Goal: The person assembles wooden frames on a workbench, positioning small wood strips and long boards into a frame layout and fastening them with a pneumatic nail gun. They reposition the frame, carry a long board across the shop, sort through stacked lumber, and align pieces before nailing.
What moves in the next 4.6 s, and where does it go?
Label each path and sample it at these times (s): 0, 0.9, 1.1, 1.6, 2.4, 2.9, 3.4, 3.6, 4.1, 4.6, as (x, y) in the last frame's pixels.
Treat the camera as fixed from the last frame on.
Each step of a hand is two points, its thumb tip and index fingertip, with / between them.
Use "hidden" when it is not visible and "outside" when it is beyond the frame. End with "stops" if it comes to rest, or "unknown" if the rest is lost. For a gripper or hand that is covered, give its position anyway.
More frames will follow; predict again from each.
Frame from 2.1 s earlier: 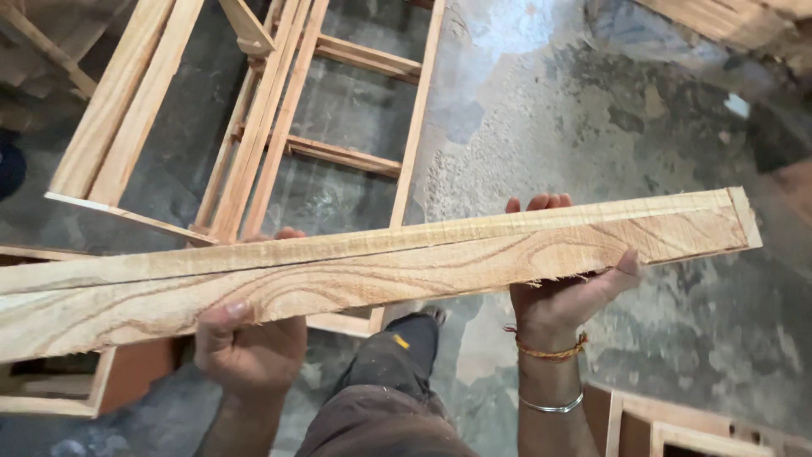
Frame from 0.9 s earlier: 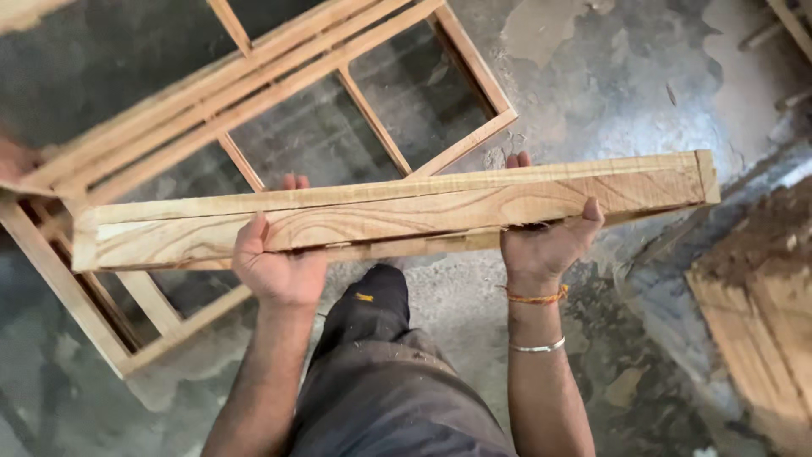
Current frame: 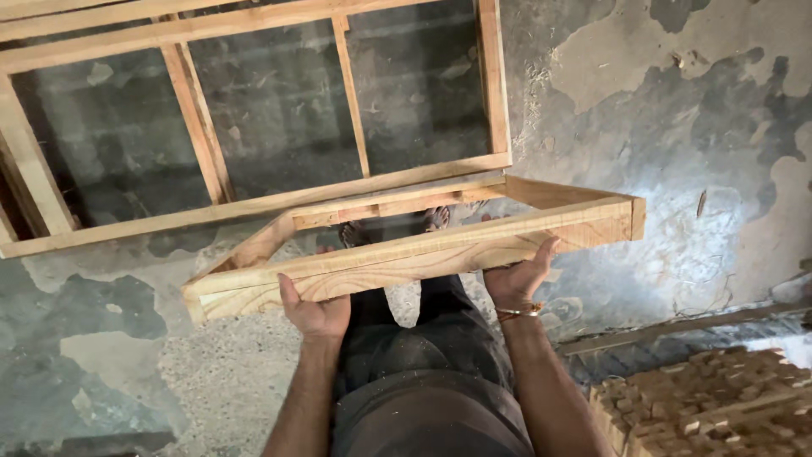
small rectangular wooden frame: (419, 244) (435, 222) (430, 193) (388, 84) (388, 84) (388, 84) (388, 84) (388, 84) (388, 84) hidden
left hand: (276, 275)/(306, 248) (300, 244)/(331, 216) (297, 202)/(316, 180) (388, 149)/(408, 152) (407, 198)/(414, 196) (432, 207)/(441, 205) (377, 227)/(386, 220) (291, 256)/(304, 246) (38, 370)/(60, 359) outside
right hand: (560, 241)/(528, 214) (586, 198)/(552, 174) (579, 153)/(546, 137) (475, 130)/(450, 141) (461, 176)/(449, 183) (462, 168)/(451, 174) (395, 217)/(391, 220) (295, 238)/(295, 240) outside/(10, 345) outside

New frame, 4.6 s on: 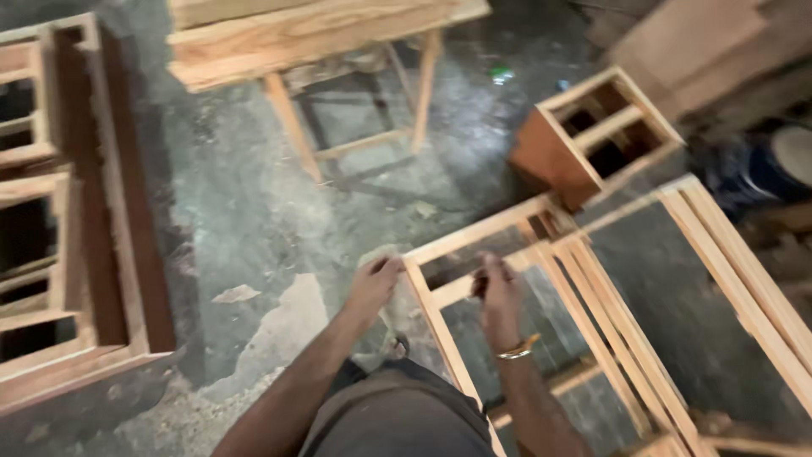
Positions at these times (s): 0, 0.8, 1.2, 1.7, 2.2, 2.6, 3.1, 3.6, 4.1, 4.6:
left hand: (396, 261)/(403, 270) outside/(392, 4) outside outside outside outside outside outside outside outside
right hand: (492, 262)/(480, 260) outside outside outside outside outside outside outside outside outside

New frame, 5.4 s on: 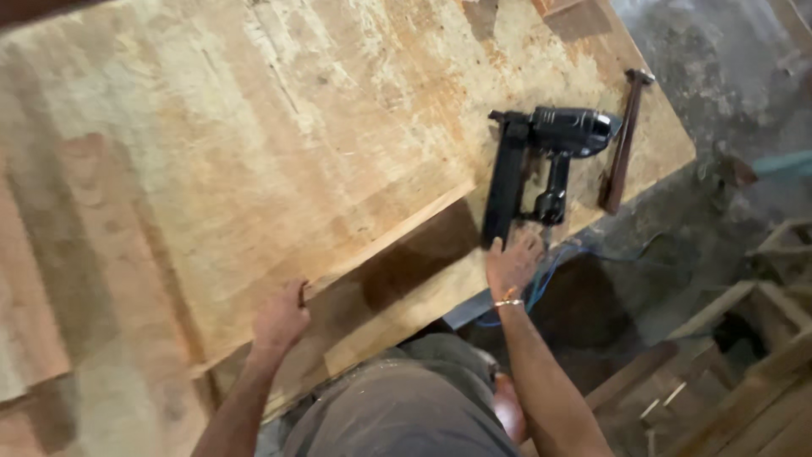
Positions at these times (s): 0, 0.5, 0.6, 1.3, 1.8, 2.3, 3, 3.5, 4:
short pale wooden plank: (340, 273) (359, 272) (376, 268) (423, 250) (382, 268) (372, 277) (408, 259) (408, 259) (402, 260)
long pale pair of wooden boards: outside outside outside outside outside outside (21, 210) (171, 220) (412, 85)
long reddish wooden board: outside outside outside outside outside outside outside outside (201, 309)
black pneumatic nail gun: (543, 163) (556, 137) (560, 123) (574, 97) stops
left hand: (302, 300)/(304, 280) (372, 269)/(378, 250) (386, 273)/(392, 256) (424, 250)/(419, 244) (74, 397)/(26, 404) (67, 427)/outside outside (79, 372)/(83, 366) (382, 262)/(364, 233)
right hand: (496, 233)/(531, 220) (557, 179)/(594, 152) (566, 164)/(601, 135) (478, 224)/(463, 211) (323, 304)/(305, 289) (270, 339)/(248, 324) outside/(25, 316) (234, 321)/(220, 302) (447, 177)/(457, 152)

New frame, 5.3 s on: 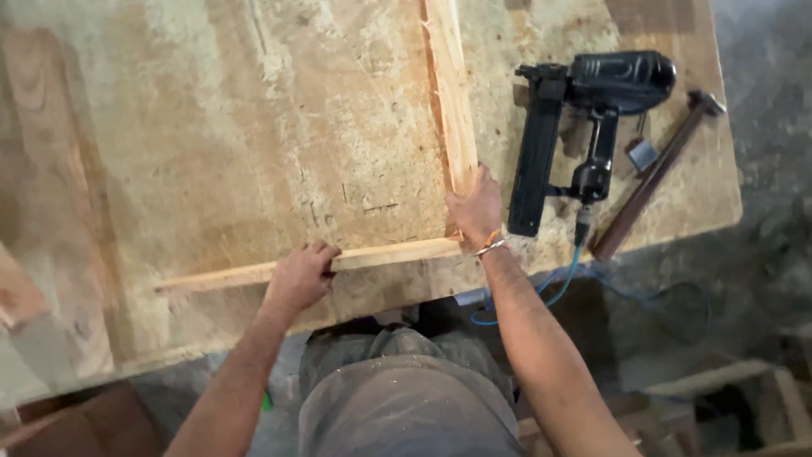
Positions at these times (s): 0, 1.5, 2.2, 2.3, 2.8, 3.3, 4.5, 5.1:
short pale wooden plank: (315, 264) (325, 259) (324, 257) (321, 268) (292, 291) (282, 305) stops
long pale pair of wooden boards: (450, 95) (453, 66) (453, 86) (448, 92) (418, 110) (427, 108) (477, 128) (477, 128)
black pneumatic nail gun: (584, 124) (584, 124) (584, 124) (584, 124) (584, 124) (584, 124) (580, 167) (635, 181)
left hand: (332, 275)/(338, 254) (350, 268)/(343, 248) (343, 267)/(342, 254) (337, 278)/(337, 262) (319, 303)/(316, 283) (455, 205)/(436, 206) (545, 187)/(543, 152) (514, 292)/(529, 241)
right hand: (447, 187)/(472, 162) (452, 183)/(480, 160) (452, 185)/(476, 161) (446, 192)/(471, 172) (430, 219)/(449, 199) (480, 198)/(499, 174) (583, 179)/(576, 177) (634, 206)/(630, 201)

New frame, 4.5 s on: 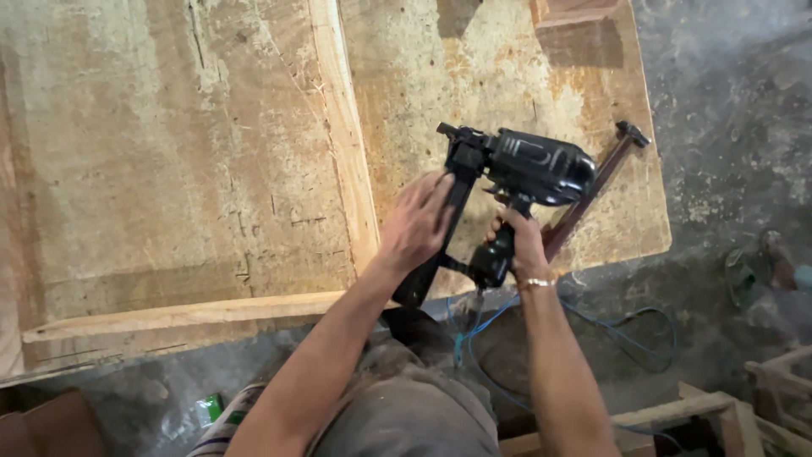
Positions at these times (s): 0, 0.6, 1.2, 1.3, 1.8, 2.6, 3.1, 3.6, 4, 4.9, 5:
black pneumatic nail gun: (501, 193) (551, 209) (564, 166) (531, 164) (480, 163) (488, 158) stops
silver strip of nails: (569, 182) (569, 182) (569, 182) (569, 182) (569, 182) (475, 183) (472, 188) (469, 193) (462, 196) (453, 198) (453, 198)
left hand: (451, 210)/(448, 176) (426, 312)/(442, 263) (474, 297)/(473, 269) (480, 293)/(461, 258) (458, 263)/(416, 240) (467, 258)/(426, 234) (470, 259)/(428, 237) (469, 273)/(448, 259) (468, 272)/(449, 260) (462, 260)/(447, 245) (467, 257)/(448, 238)
right hand: (499, 204)/(494, 202) (540, 233)/(538, 228) (566, 195)/(567, 188) (538, 183)/(537, 181) (508, 159)/(517, 167) (470, 193)/(483, 163) (471, 198)/(483, 158) (478, 209)/(474, 180) (471, 214)/(467, 188) (500, 162)/(506, 168) (501, 164)/(506, 169)

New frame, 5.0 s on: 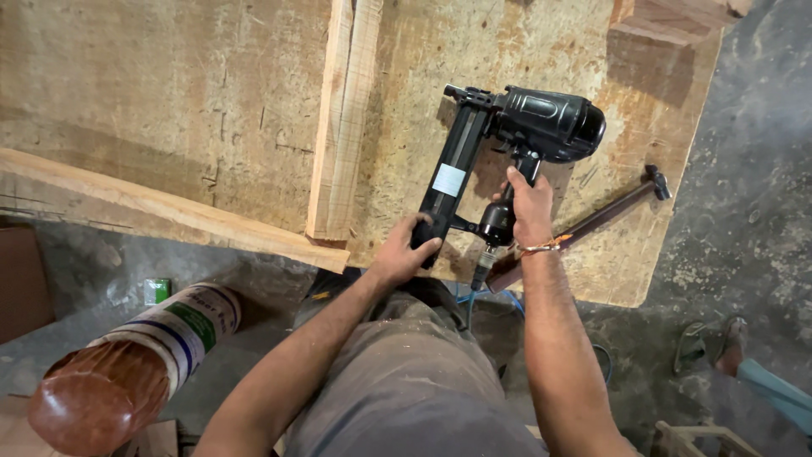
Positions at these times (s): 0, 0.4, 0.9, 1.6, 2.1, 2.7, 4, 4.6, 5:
long pale pair of wooden boards: (344, 114) (344, 114) (344, 114) (338, 100) (322, 100) (325, 114) (336, 132) (338, 121) (335, 113)
silver strip of nails: (448, 180) (454, 162) (472, 118) stops
left hand: (439, 243)/(428, 217) (459, 206)/(443, 175) (476, 129)/(459, 98) (354, 151)/(330, 144) (369, 128)/(335, 105) (375, 135)/(344, 109) (371, 180)/(338, 140) (365, 179)/(334, 147) (360, 188)/(330, 145)
right hand: (509, 162)/(512, 170) (507, 160)/(510, 169) (505, 161)/(510, 170) (340, 273)/(358, 261) (333, 228)/(350, 218) (333, 235)/(359, 227) (342, 234)/(359, 219) (338, 232)/(352, 220) (335, 234)/(351, 223)

